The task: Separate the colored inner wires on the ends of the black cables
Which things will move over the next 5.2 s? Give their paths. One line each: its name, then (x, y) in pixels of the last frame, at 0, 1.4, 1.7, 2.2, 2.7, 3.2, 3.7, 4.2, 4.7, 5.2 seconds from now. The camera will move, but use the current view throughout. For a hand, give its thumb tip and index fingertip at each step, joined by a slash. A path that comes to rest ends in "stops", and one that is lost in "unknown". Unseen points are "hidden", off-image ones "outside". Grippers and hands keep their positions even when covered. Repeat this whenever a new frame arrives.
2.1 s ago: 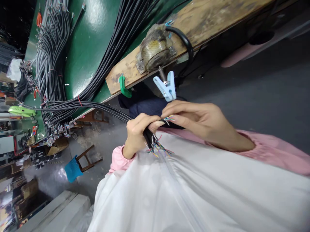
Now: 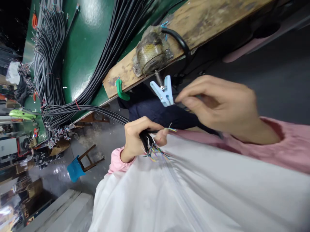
left hand: (182, 134)/(164, 132) (157, 130)/(162, 122) (167, 131)/(162, 126) (174, 129)/(166, 123) (177, 128)/(168, 124) (172, 139)/(164, 130) (166, 138)/(161, 133) (175, 137)/(166, 136) (171, 134)/(164, 132) (172, 130)/(164, 130)
right hand: (174, 102)/(166, 111) (164, 118)/(168, 122) (171, 117)/(168, 121) (168, 121)/(165, 122) (182, 116)/(181, 125) (172, 130)/(162, 128) (161, 126)/(158, 131) (172, 121)/(168, 129) (164, 120)/(172, 130) (169, 115)/(171, 125)

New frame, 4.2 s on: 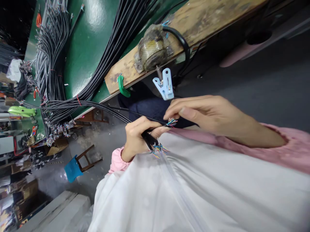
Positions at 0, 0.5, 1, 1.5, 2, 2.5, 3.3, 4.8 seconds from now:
left hand: (175, 130)/(166, 130) (172, 127)/(164, 126) (172, 123)/(164, 125) (171, 116)/(163, 120) (165, 121)/(161, 123) (165, 118)/(159, 124) (157, 117)/(156, 126) (161, 131)/(167, 132)
right hand: (173, 113)/(169, 123) (165, 113)/(172, 122) (170, 110)/(171, 119) (171, 106)/(172, 115) (158, 110)/(160, 113) (160, 115)/(162, 119) (157, 117)/(156, 117) (167, 111)/(160, 119)

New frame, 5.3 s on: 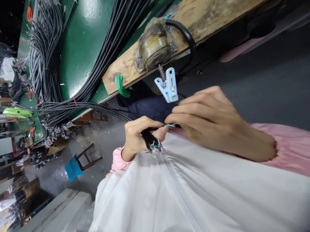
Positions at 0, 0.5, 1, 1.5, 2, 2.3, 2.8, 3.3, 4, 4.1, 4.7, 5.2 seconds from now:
left hand: (177, 132)/(166, 131) (179, 132)/(170, 128) (179, 113)/(167, 120) (184, 108)/(170, 113) (174, 130)/(171, 119) (159, 129)/(164, 121) (177, 130)/(172, 119) (180, 126)/(168, 117) (166, 139)/(166, 141) (167, 140)/(168, 141) (182, 119)/(170, 124) (190, 106)/(171, 112)
right hand: (174, 114)/(167, 124) (170, 119)/(166, 126) (169, 70)/(156, 94) (177, 69)/(157, 98) (167, 120)/(173, 127) (165, 115)/(169, 120) (167, 116)/(166, 123) (175, 113)/(173, 122) (166, 123)/(160, 128) (163, 126)/(158, 134) (175, 90)/(168, 101) (174, 65)/(158, 95)

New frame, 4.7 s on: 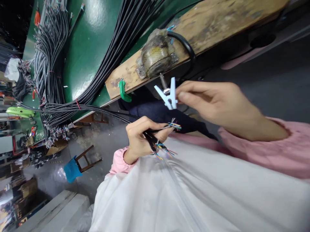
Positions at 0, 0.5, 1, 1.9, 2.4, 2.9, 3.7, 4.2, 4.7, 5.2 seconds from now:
left hand: (182, 125)/(170, 130) (189, 113)/(171, 119) (175, 132)/(169, 123) (171, 127)/(162, 125) (165, 130)/(161, 133) (169, 129)/(171, 120) (163, 126)/(164, 116) (176, 137)/(174, 131) (166, 135)/(167, 133) (156, 127)/(158, 135)
right hand: (175, 98)/(169, 107) (174, 75)/(159, 102) (174, 120)/(176, 125) (169, 119)/(165, 126) (176, 118)/(169, 125) (170, 122)/(174, 132) (163, 120)/(163, 124) (174, 128)/(180, 133) (169, 130)/(161, 134) (157, 121)/(153, 126)

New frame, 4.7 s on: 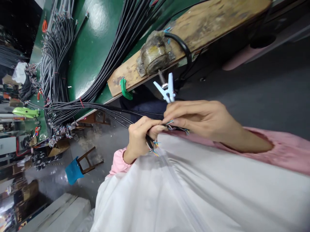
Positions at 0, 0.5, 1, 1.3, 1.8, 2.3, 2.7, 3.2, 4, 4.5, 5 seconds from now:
left hand: (166, 128)/(168, 127) (156, 119)/(158, 129) (157, 119)/(158, 126) (166, 125)/(161, 126) (168, 124)/(162, 125) (160, 123)/(162, 130) (160, 126)/(165, 119) (155, 137)/(164, 140) (166, 126)/(180, 126) (170, 117)/(174, 117) (166, 119)/(175, 120)
right hand: (168, 122)/(161, 127) (157, 115)/(154, 120) (162, 113)/(155, 117) (162, 113)/(159, 119) (164, 114)/(162, 121) (162, 116)/(156, 121) (159, 117)/(159, 124) (166, 118)/(159, 125) (168, 110)/(166, 117) (171, 70)/(157, 97) (176, 79)/(160, 103)

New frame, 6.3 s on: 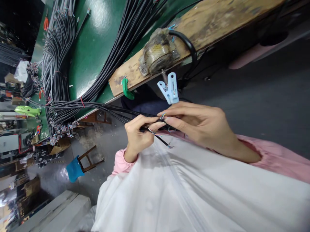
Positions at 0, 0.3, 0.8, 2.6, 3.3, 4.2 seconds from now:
left hand: (167, 121)/(162, 123) (161, 118)/(163, 123) (163, 119)/(163, 124) (185, 118)/(166, 123) (187, 113)/(168, 119) (166, 119)/(160, 121)

